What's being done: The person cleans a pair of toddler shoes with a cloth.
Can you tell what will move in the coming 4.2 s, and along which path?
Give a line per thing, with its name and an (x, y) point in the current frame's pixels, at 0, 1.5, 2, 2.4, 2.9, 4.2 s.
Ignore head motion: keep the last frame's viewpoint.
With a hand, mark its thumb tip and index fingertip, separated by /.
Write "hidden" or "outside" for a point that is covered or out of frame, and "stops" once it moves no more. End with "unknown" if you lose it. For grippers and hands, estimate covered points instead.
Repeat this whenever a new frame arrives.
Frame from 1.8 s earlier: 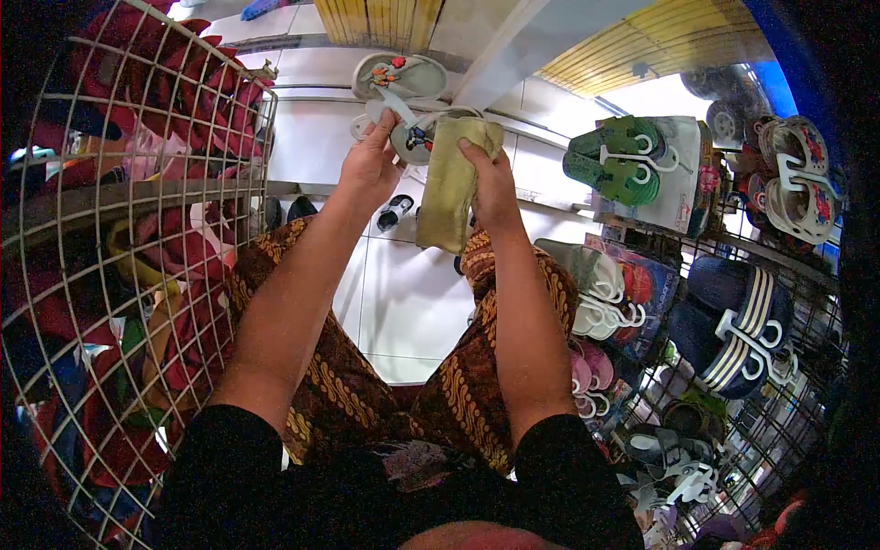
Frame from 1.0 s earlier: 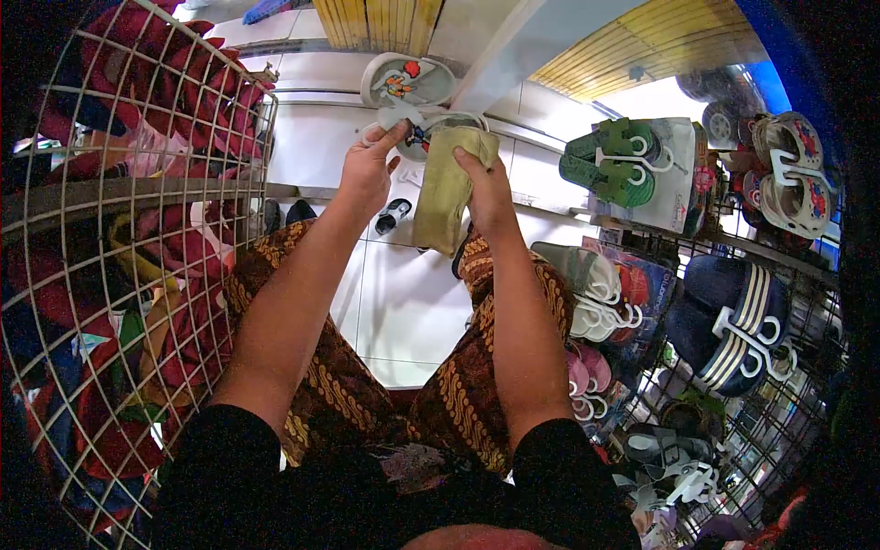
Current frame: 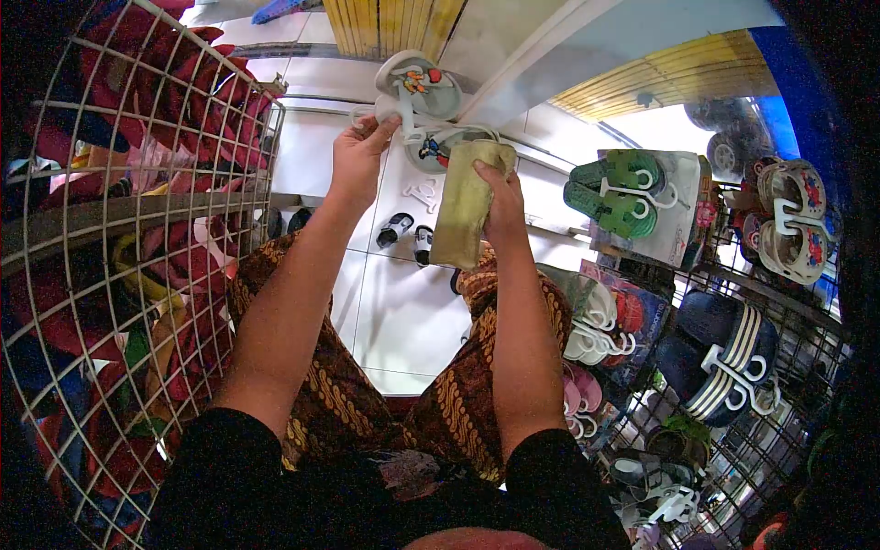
pair of grey toddler clogs with cartoon charms: (432, 117) (454, 154) (456, 133) (494, 117) (482, 187) (412, 368)
olive-yellow cleaning cloth: (466, 201) (434, 209) (442, 192) (459, 167) (463, 164) (549, 403)
white plastic shoe hanger: (397, 115) (412, 140) (425, 145) (413, 142) hidden hidden
left hand: (395, 116)/(394, 116) (415, 144)/(420, 155) (433, 154)/(427, 150) (408, 144)/(395, 139) (400, 149)/(381, 143) (402, 297)/(474, 310)
right hand: (477, 162)/(473, 150) (441, 193)/(445, 179) (476, 163)/(460, 161) (505, 140)/(495, 132) (504, 138)/(501, 140) (592, 377)/(565, 340)

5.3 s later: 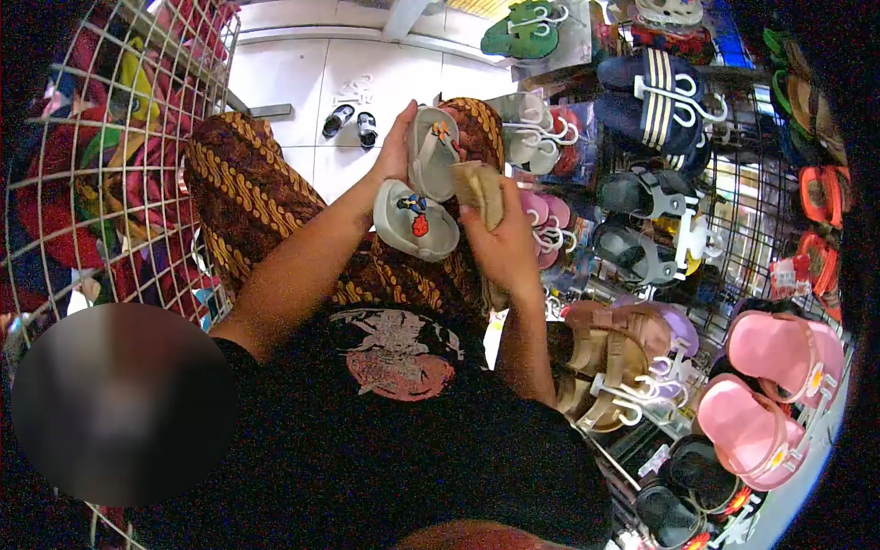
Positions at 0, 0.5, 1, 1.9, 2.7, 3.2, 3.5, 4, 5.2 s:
pair of grey toddler clogs with cartoon charms: (424, 187) (426, 208) (422, 209) (425, 224) (423, 223) (419, 224) (417, 220) (425, 220) (429, 231)
olive-yellow cleaning cloth: (480, 194) (456, 210) (448, 239) (501, 206) (502, 196) (504, 196) (497, 201) (525, 211) (510, 204)
left hand: (410, 100)/(457, 115) (435, 114)/(474, 132) (439, 126)/(474, 146) (472, 201)/(488, 171) (470, 201)/(492, 173) (469, 209)/(487, 177) (472, 207)/(487, 172) (470, 209)/(489, 174) (474, 215)/(490, 174)
right hand: (469, 208)/(484, 175) (464, 252)/(474, 193) (463, 266)/(460, 215) (491, 213)/(517, 212) (492, 194)/(511, 195) (493, 198)/(518, 201) (484, 204)/(508, 203) (510, 202)/(525, 199) (494, 214)/(525, 199)

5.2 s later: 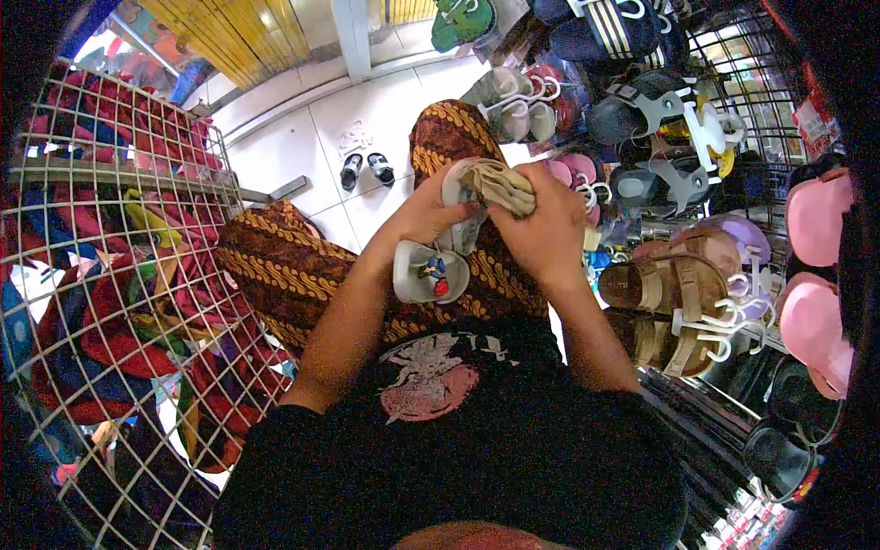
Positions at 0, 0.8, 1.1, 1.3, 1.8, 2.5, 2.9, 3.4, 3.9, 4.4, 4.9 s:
pair of grey toddler clogs with cartoon charms: (444, 243) (448, 254) (451, 256) (431, 233) (437, 218) (427, 196) (394, 207) (382, 176) (389, 177) (400, 172) (405, 159)
olive-yellow cleaning cloth: (500, 187) (480, 158) (499, 140) (479, 143) (472, 139) (472, 216) (483, 223) (488, 234) (435, 264) (436, 264) (399, 233)
left hand: (478, 211)/(479, 165) (480, 221)/(483, 177) (489, 221)/(477, 175) (456, 174)/(455, 163) (446, 166)/(447, 161) (409, 147)/(427, 146) (365, 143)/(399, 133) (342, 136)/(369, 132) (337, 129)/(386, 107) (346, 136)/(381, 117) (345, 148)/(375, 111)
right hand: (488, 204)/(513, 175) (462, 178)/(505, 159) (476, 151)/(498, 141) (465, 147)/(491, 145) (485, 149)/(488, 109) (483, 241)/(478, 190) (475, 242)/(487, 198) (477, 250)/(486, 211) (451, 274)/(438, 241) (447, 268)/(440, 231) (410, 255)/(407, 213)

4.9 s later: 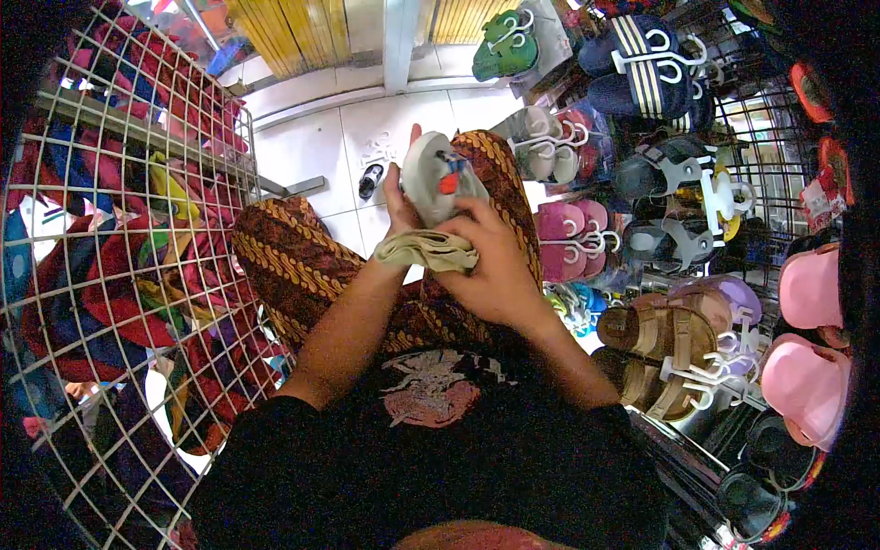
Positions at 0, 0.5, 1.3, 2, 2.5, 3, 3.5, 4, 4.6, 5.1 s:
pair of grey toddler clogs with cartoon charms: (443, 181) (424, 180) (455, 219) (462, 223) (458, 254) (473, 303) (479, 311) (477, 314) (470, 298) (468, 275)
olive-yellow cleaning cloth: (428, 252) (525, 236) (512, 237) (523, 237) (560, 269) (543, 286) (541, 292) (534, 280) (539, 272) (539, 252)
left hand: (386, 160)/(418, 130) (372, 164)/(416, 136) (454, 178)/(475, 160) (455, 177)/(481, 161) (468, 199)/(512, 211) (499, 259)/(514, 256) (498, 252)/(512, 259) (497, 249)/(509, 262) (500, 247)/(521, 250) (409, 208)/(499, 221)
right hand: (435, 274)/(438, 233) (509, 234)/(517, 206) (528, 277)/(541, 238) (536, 280)/(543, 243) (559, 285)/(570, 263) (528, 292)/(550, 287) (531, 298)/(551, 290) (523, 292)/(546, 282) (527, 286)/(544, 276) (533, 272)/(552, 255)

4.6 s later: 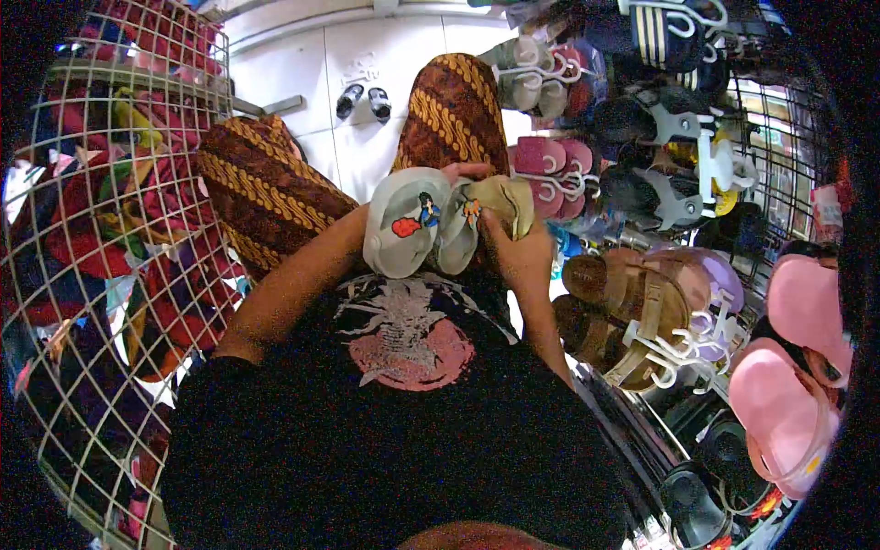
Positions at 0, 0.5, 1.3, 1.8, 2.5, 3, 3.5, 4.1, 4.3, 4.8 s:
pair of grey toddler clogs with cartoon charms: (424, 223) (419, 197) (382, 187) (371, 161) (366, 176) (369, 169) (377, 175) (375, 163) stops
olive-yellow cleaning cloth: (503, 203) (504, 182) (509, 188) (385, 173) (400, 208) (413, 191) (438, 212) (422, 226) (417, 225) (427, 208)
left hand: (459, 171)/(486, 177) (359, 123)/(459, 143) (351, 121)/(412, 122) (329, 117)/(393, 113) (338, 136)/(375, 131) (341, 128)/(380, 127) (350, 137)/(398, 132) (333, 119)/(369, 111) (336, 119)/(375, 113) (343, 119)/(386, 115)
right hand: (488, 217)/(510, 209) (493, 202)/(520, 188) (501, 202)/(528, 167) (417, 194)/(401, 154) (423, 225)/(405, 189) (449, 220)/(423, 167) (470, 235)/(440, 184) (449, 250)/(415, 204) (442, 247)/(408, 201) (437, 237)/(418, 189)

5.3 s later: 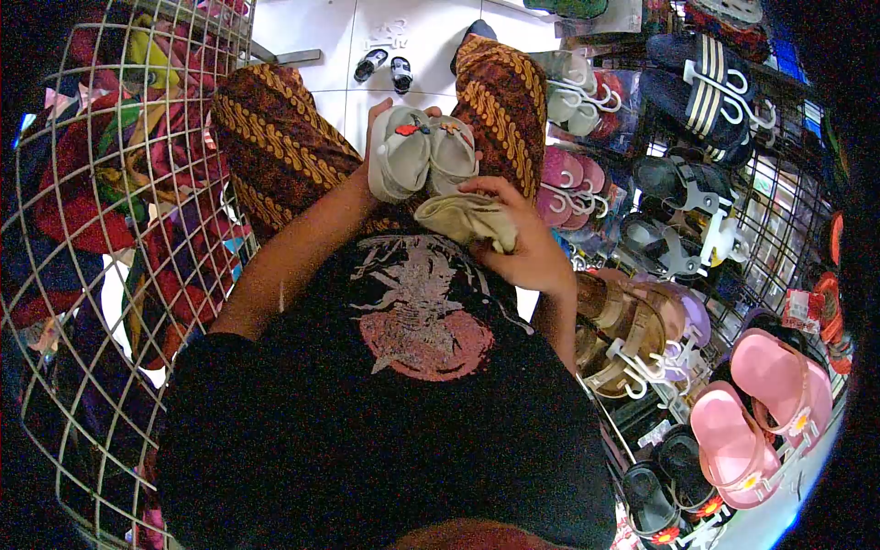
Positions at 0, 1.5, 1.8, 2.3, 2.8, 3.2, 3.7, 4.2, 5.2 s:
pair of grey toddler clogs with cartoon charms: (422, 154) (423, 148) (423, 152) (430, 159) (431, 165) (429, 162) (429, 161) (423, 152) outside
olive-yellow cleaning cloth: (467, 220) (424, 235) (424, 227) (491, 182) (477, 197) (485, 207) (436, 212) (502, 197) outside
left hand: (390, 96)/(437, 107) (381, 95)/(425, 106) (391, 101)/(435, 113) (391, 102)/(446, 114) (394, 114)/(444, 120) (392, 108)/(438, 116) (393, 108)/(437, 119) (385, 102)/(429, 102) outside
right hand: (481, 249)/(464, 199) (455, 256)/(425, 228) (455, 251)/(429, 220) (490, 210)/(508, 191) (482, 227)/(495, 204) (499, 240)/(495, 211) (478, 227)/(444, 188) (500, 227)/(498, 183) outside

